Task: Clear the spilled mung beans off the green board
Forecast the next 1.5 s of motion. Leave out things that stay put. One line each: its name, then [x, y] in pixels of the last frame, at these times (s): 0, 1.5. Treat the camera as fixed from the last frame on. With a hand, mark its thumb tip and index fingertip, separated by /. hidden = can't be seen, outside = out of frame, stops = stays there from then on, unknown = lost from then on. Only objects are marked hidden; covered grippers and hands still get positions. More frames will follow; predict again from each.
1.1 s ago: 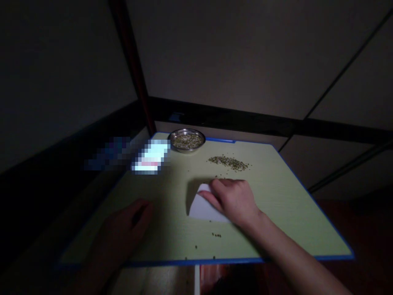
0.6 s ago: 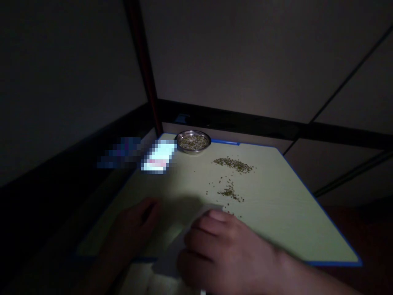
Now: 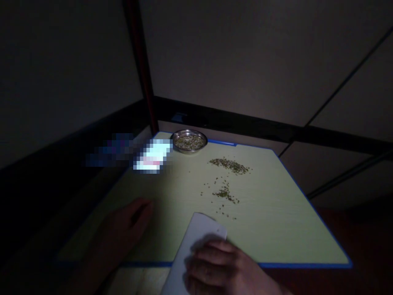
white paper card: [193, 250] [237, 212]
right hand: [188, 290]/[185, 286] [245, 209]/[235, 203]

